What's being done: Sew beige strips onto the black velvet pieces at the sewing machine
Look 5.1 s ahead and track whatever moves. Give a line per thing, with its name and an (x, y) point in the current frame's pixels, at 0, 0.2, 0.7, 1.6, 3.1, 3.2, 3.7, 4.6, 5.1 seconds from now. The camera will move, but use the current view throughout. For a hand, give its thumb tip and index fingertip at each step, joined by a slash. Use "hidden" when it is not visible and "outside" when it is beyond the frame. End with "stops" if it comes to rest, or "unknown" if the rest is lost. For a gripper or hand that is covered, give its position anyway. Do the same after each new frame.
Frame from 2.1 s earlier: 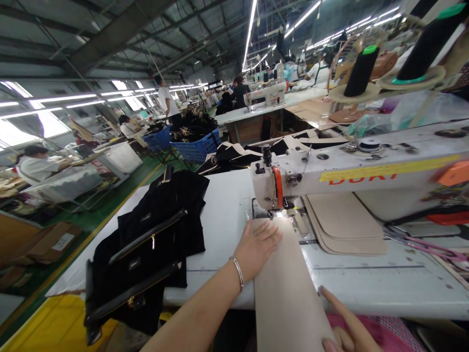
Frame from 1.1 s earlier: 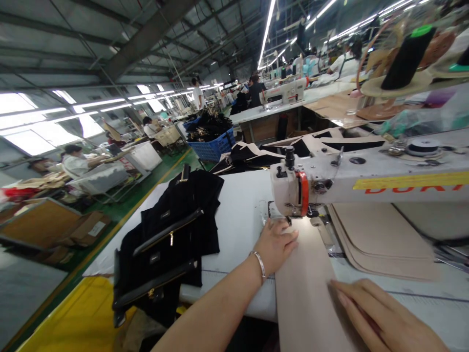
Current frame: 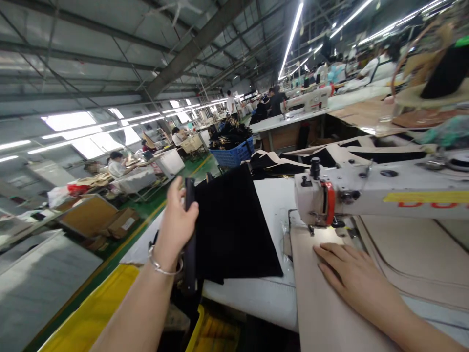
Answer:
beige panel: (330, 298) (341, 310) (347, 305) (347, 307) (351, 302) (351, 301) (348, 298) (342, 271) (336, 254)
black velvet zipper piece: (229, 227) (276, 265) (284, 283) (297, 287) (296, 279) (297, 278) (300, 283) (293, 248) (288, 231)
left hand: (198, 207)/(190, 183) (263, 235)/(269, 220) (289, 234)/(280, 227) (309, 234)/(308, 231) outside outside (325, 293)/(333, 274) (322, 322)/(334, 322) (316, 287)/(327, 288)
right hand: (323, 269)/(316, 251) (324, 265)/(315, 246) (327, 263)/(317, 245) (322, 262)/(317, 241) outside outside unknown

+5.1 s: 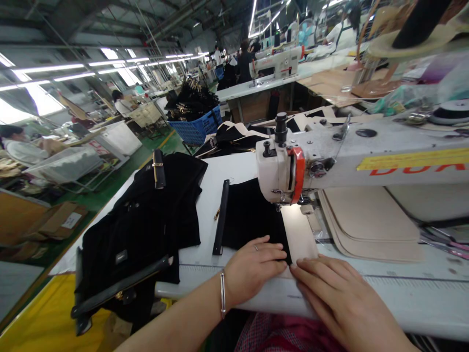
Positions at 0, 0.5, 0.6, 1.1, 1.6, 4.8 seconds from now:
beige panel: (299, 233) (295, 219) (294, 217) (291, 209) (291, 207) hidden
black velvet zipper piece: (249, 215) (246, 198) (245, 195) (243, 182) (242, 179) hidden
left hand: (278, 271)/(289, 269) (273, 239)/(283, 238) (272, 234)/(282, 234) (271, 215)/(278, 215) (269, 211)/(278, 212) (244, 222)/(250, 211)
right hand: (309, 289)/(293, 269) (297, 261)/(287, 248) (294, 256)/(286, 242) (288, 234)/(281, 218) (289, 230)/(282, 214) unknown

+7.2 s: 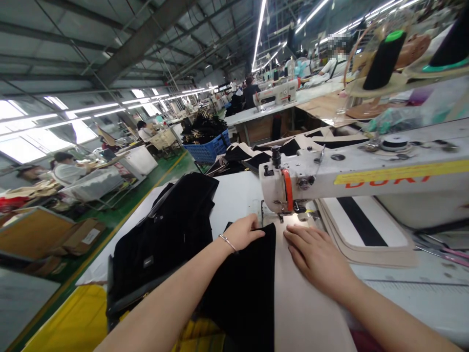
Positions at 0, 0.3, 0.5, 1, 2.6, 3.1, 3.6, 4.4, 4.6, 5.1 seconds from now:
beige panel: (308, 291) (323, 299) (320, 299) (316, 293) (305, 261) (308, 270) (305, 262) (301, 245) (299, 238) (296, 226)
black velvet zipper piece: (243, 288) (275, 294) (269, 290) (267, 285) (263, 257) (265, 274) (264, 258) (259, 230) (258, 223) (253, 207)
left hand: (265, 232)/(258, 228) (279, 234)/(274, 231) (278, 229)/(275, 227) (275, 222)/(274, 222) outside/(302, 312) (287, 303)/(295, 274) (286, 267)/(293, 249) (285, 290)/(295, 284) (283, 277)/(294, 273) (277, 250)/(287, 246)
right hand: (293, 247)/(285, 234) (296, 245)/(287, 230) (292, 245)/(285, 230) (289, 245)/(284, 225) (311, 311)/(298, 281) outside/(306, 316) (319, 331)/(300, 297) (314, 297)/(296, 281) (310, 285)/(294, 268) (297, 258)/(288, 244)

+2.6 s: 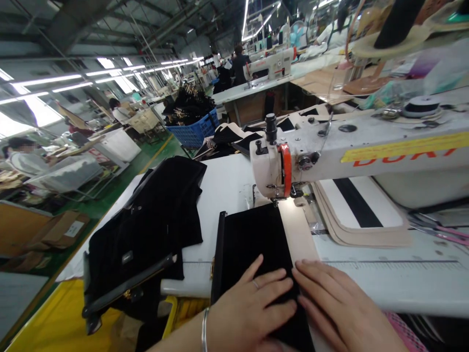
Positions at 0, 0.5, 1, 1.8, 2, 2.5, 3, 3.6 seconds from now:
beige panel: (300, 249) (304, 259) (301, 251) (296, 232) (294, 225) (290, 212) (287, 205) (287, 203)
black velvet zipper piece: (255, 249) (258, 267) (257, 251) (251, 221) (250, 212) (244, 194) (243, 184) (241, 179)
left hand: (287, 349)/(297, 303) (282, 296)/(290, 264) (280, 257)/(288, 237) (278, 279)/(289, 273) (276, 267)/(288, 262) (270, 238)/(280, 233) (269, 215)/(276, 214) (267, 208)/(273, 207)
right hand: (306, 300)/(293, 271) (335, 345)/(301, 306) (316, 326)/(295, 288) (310, 288)/(291, 270) (305, 273)/(288, 256) (291, 245)/(282, 231) (284, 229)/(279, 215) (283, 226)/(279, 208)

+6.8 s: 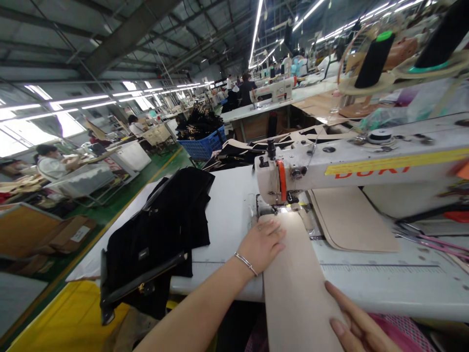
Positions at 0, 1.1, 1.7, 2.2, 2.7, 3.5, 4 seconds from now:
beige panel with striped backing: (297, 287) (288, 270) (289, 263) (287, 259) (296, 271) (307, 279) (308, 278)
black velvet zipper piece: (188, 190) (188, 190) (188, 190) (187, 189) (247, 240) (259, 283) (263, 283)
left hand: (285, 249)/(288, 233) (281, 238)/(284, 224) (281, 240)/(284, 225) (186, 198)/(188, 199) (255, 224)/(254, 232) (269, 218)/(267, 222) (272, 216)/(272, 217)

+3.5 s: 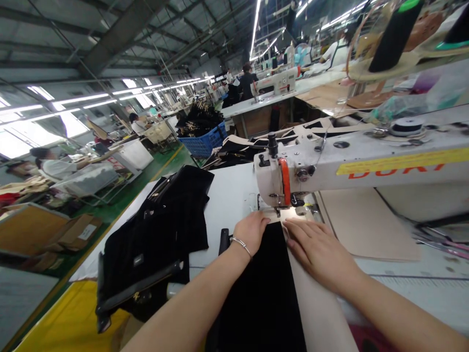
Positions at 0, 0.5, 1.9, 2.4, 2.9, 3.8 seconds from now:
beige panel with striped backing: (314, 293) (315, 292) (305, 254) (307, 264) (300, 248) (292, 221)
black velvet zipper piece: (260, 288) (264, 287) (261, 253) (261, 255) (256, 236) (250, 204)
left hand: (271, 221)/(268, 225) (275, 218)/(274, 219) outside/(300, 321) (288, 340)/(299, 305) (284, 298)/(293, 285) (277, 244)/(284, 241)
right hand: (292, 243)/(285, 227) (287, 244)/(282, 223) (315, 332)/(302, 298) unknown

